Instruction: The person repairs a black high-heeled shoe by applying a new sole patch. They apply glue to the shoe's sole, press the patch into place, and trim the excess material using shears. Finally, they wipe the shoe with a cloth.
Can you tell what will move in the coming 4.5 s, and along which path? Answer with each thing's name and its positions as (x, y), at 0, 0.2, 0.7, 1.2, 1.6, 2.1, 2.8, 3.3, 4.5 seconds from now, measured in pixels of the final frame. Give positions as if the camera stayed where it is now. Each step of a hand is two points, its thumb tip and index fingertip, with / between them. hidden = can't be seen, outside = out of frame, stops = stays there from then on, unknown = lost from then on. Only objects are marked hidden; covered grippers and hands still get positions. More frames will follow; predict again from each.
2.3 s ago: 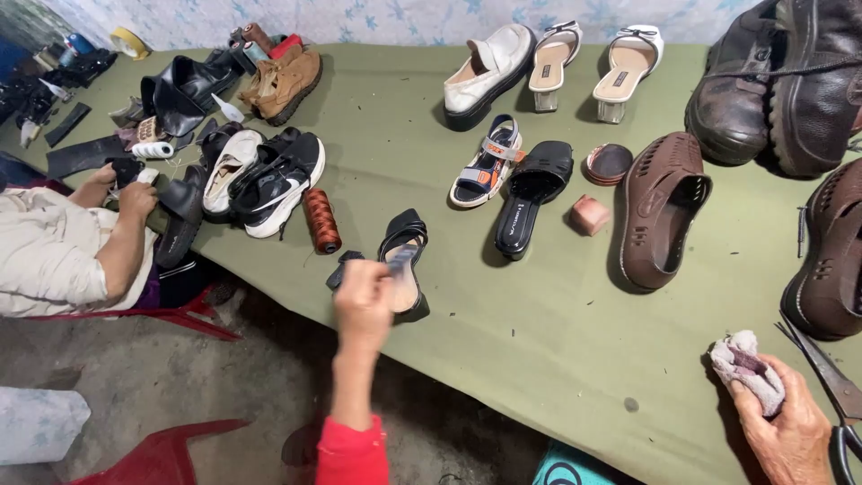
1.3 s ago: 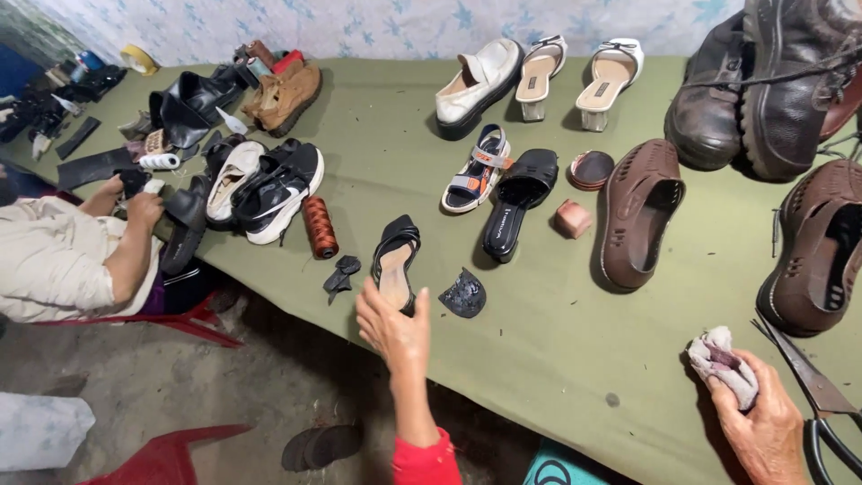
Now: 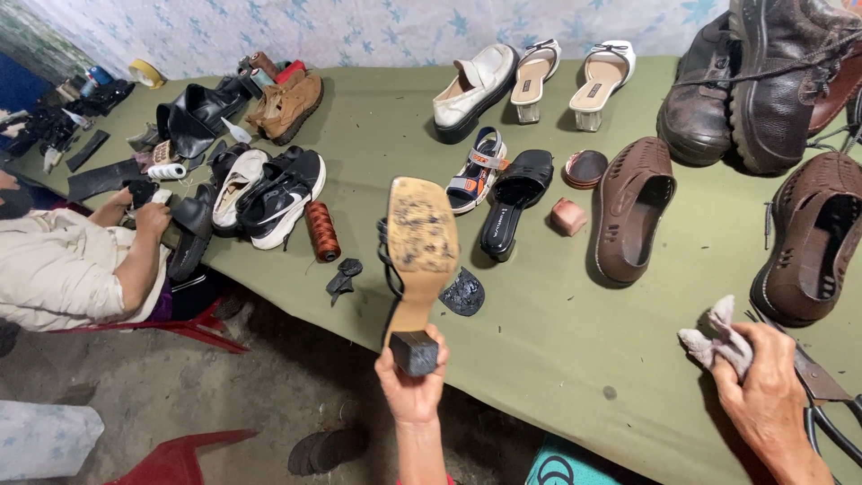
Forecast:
black strappy heeled sandal with tan sole: (418, 276) (461, 288) (582, 322) (643, 343) (640, 351) (617, 353) (606, 330) (606, 317) (644, 333)
crumpled grey cloth: (717, 342) (698, 338) (729, 339) (729, 339) (729, 339) (729, 339) (729, 339) (715, 334) (709, 317)
left hand: (389, 351)/(408, 334) (421, 360)/(446, 347) (530, 393)/(570, 391) (596, 418)/(648, 403) (604, 429)/(652, 412) (597, 405)/(632, 400) (593, 383)/(624, 386) (590, 369)/(624, 365) (638, 388)/(628, 364)
right hand: (725, 365)/(736, 328) (704, 363)/(712, 328) (701, 371)/(698, 335) (668, 382)/(645, 344) (661, 381)/(641, 348) (651, 381)/(633, 367) (775, 390)/(771, 384) (694, 371)/(719, 317) (641, 431)/(675, 380)

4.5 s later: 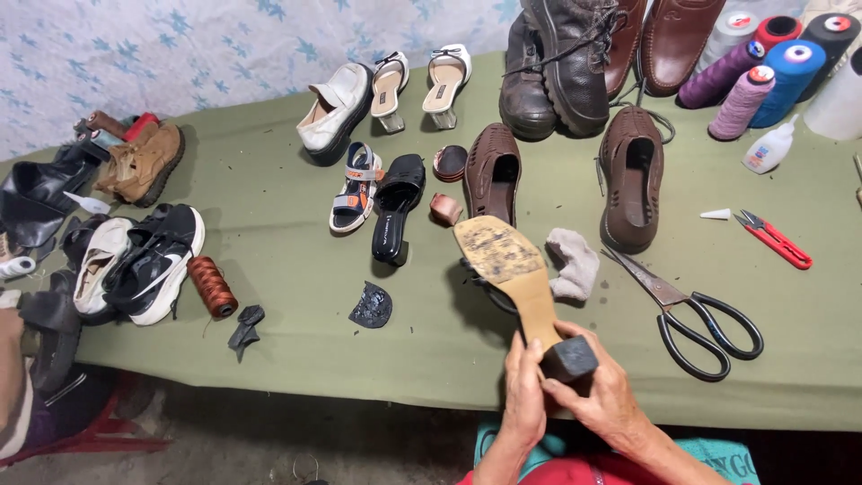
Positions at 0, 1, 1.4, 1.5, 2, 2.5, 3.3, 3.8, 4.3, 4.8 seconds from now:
black strappy heeled sandal with tan sole: (525, 294) (594, 258) (579, 266) (581, 267) stops
black rubber sole patch: (372, 306) (372, 306) (372, 306) (372, 306) (372, 294) (384, 282) (572, 221) (564, 227) stops
crumpled grey cloth: (572, 264) (461, 298) stops
left hand: (534, 343)/(526, 325) (487, 321)/(454, 281) (369, 339)/(354, 333) (383, 336)/(365, 328) (377, 318)/(375, 326) (352, 291)/(353, 292) (553, 194)/(551, 199) (533, 201)/(539, 205) (534, 199)/(537, 200) (542, 202)/(543, 208)
right hand: (545, 380)/(560, 326) (593, 316)/(625, 297) (581, 330)/(605, 288) (587, 329)/(613, 288) (591, 336)/(614, 292) (594, 338)/(616, 297) (592, 345)/(609, 305) stops

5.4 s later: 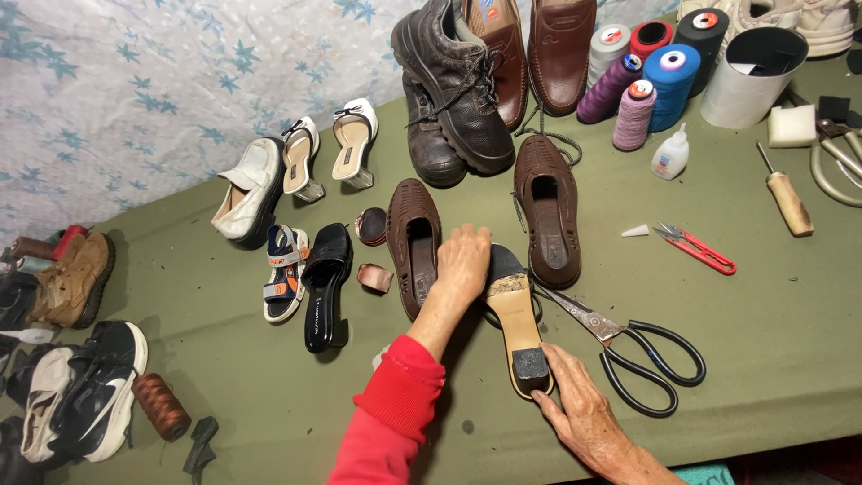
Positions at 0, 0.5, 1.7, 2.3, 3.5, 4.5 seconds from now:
black strappy heeled sandal with tan sole: (516, 318) (515, 322) (509, 320) (508, 342) (510, 406) (511, 407)
black rubber sole patch: (504, 263) (505, 269) (485, 268) (482, 288) (490, 353) (493, 350)
left hand: (464, 259)/(478, 245) (479, 274)/(496, 266) (465, 301)/(466, 298) (470, 326)/(491, 303) (472, 382)/(500, 359) (473, 381)/(495, 363)
right hand: (537, 392)/(543, 347) (535, 393)/(542, 349) (527, 392)/(538, 353) (545, 422)/(550, 383) (523, 376)/(518, 339) (539, 348)/(534, 319)

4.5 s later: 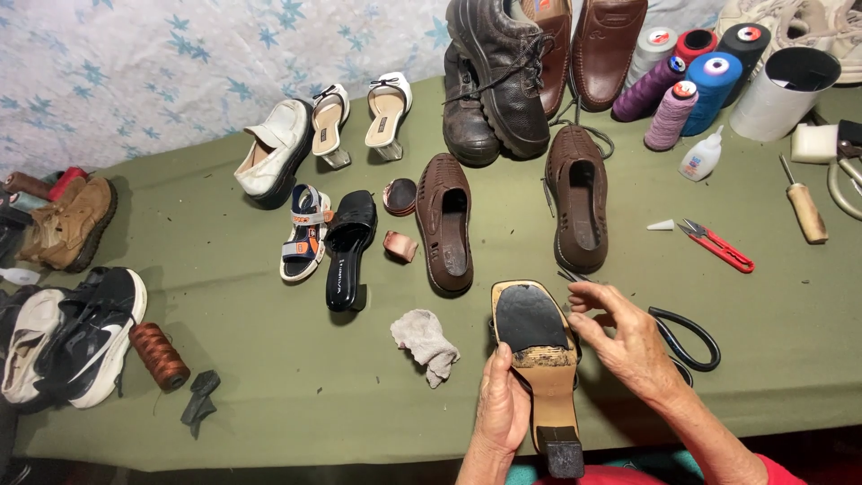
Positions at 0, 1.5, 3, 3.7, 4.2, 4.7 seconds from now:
black strappy heeled sandal with tan sole: (544, 370) (538, 333) (520, 315) stops
black rubber sole patch: (529, 317) (535, 268) (411, 401) (345, 423) (251, 349) (256, 355)
left hand: (504, 346)/(524, 332) (485, 293)/(522, 272) (422, 434)/(387, 382) (349, 444)/(318, 396) (267, 345)/(215, 349) (244, 380)/(242, 367)
right hand: (574, 318)/(570, 292) (561, 273)/(570, 263) (434, 385)/(426, 357) (398, 417)/(395, 380) (505, 359)/(492, 321) (554, 322)/(544, 298)

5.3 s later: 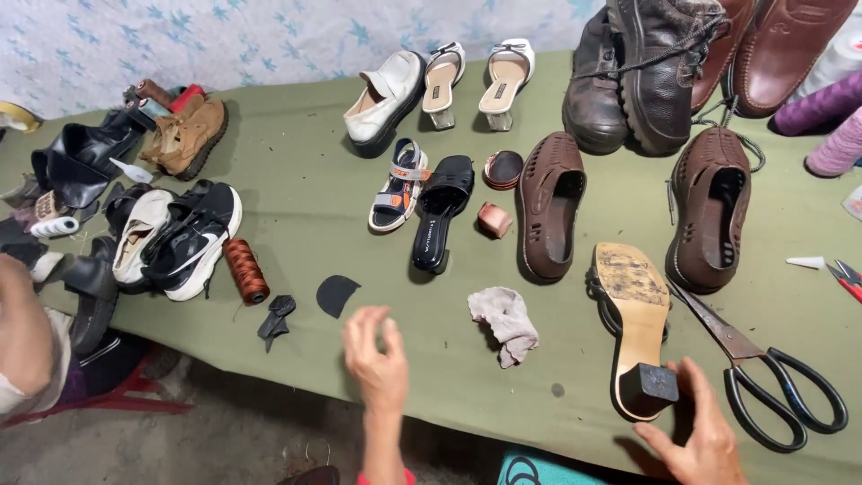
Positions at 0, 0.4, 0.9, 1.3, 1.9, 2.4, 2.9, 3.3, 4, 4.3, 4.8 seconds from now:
black strappy heeled sandal with tan sole: (636, 326) (639, 327) (648, 325) (667, 335) (708, 347) (699, 362) (664, 383) (659, 380) (673, 376) (680, 371) (689, 367)
black rubber sole patch: (337, 294) (336, 292) (335, 275) (576, 285) (664, 284) (643, 291) (626, 311) stops
left hand: (385, 322)/(387, 311) (346, 306)/(308, 281) (345, 283)/(317, 261) (576, 310)/(576, 251) (649, 306)/(658, 260) (611, 328)/(580, 295) (606, 334)/(594, 298) (608, 333)/(595, 297) (615, 325)/(604, 292) (614, 326)/(600, 292) (608, 326)/(595, 296)
right hand: (639, 427)/(688, 360) (629, 403)/(661, 356) (625, 400)/(658, 362) (632, 418)/(664, 380) (647, 432)/(678, 395) (652, 454)/(678, 412) (706, 431)/(700, 376) (641, 330)/(649, 285) (631, 340)/(641, 286) (689, 312)/(696, 272) (679, 335)/(684, 298)

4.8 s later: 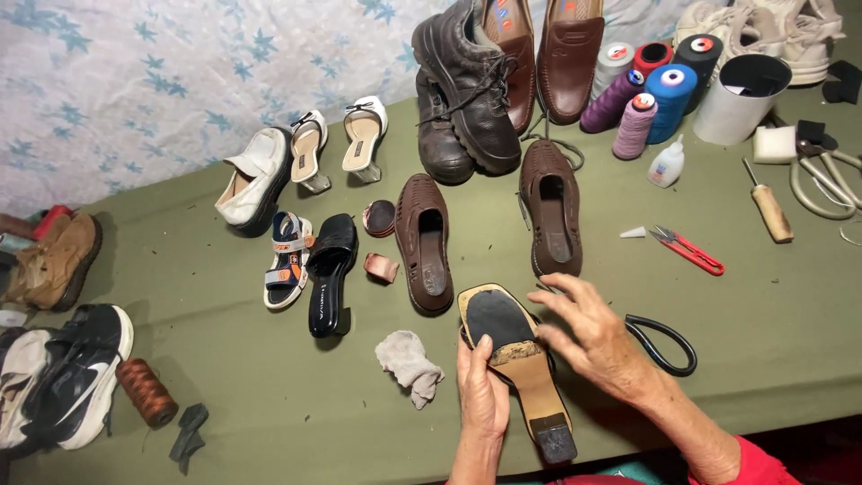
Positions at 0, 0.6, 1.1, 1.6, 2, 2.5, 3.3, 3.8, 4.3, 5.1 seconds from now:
black rubber sole patch: (498, 319) (499, 322) (521, 293) stops
glossy black mule sandal: (330, 272) (330, 272) (330, 272) (329, 254) (313, 281) (350, 324) (463, 335) (465, 337) stops
left hand: (488, 338)/(477, 311) (502, 340)/(484, 312) (518, 321)/(492, 311) (345, 289)/(316, 277) (308, 320)/(319, 299) (339, 376)/(353, 350) (473, 395)/(459, 364) (478, 392)/(465, 357) (477, 393)/(467, 359) (480, 397)/(470, 364)
right hand: (539, 329)/(533, 296) (532, 326)/(537, 286) (531, 326)/(526, 303) (523, 322)/(523, 299) (523, 324)/(523, 300) (523, 323)/(523, 302) (482, 327)/(489, 290) (486, 342)/(483, 303) (487, 337)/(481, 304) (500, 335)/(488, 312)

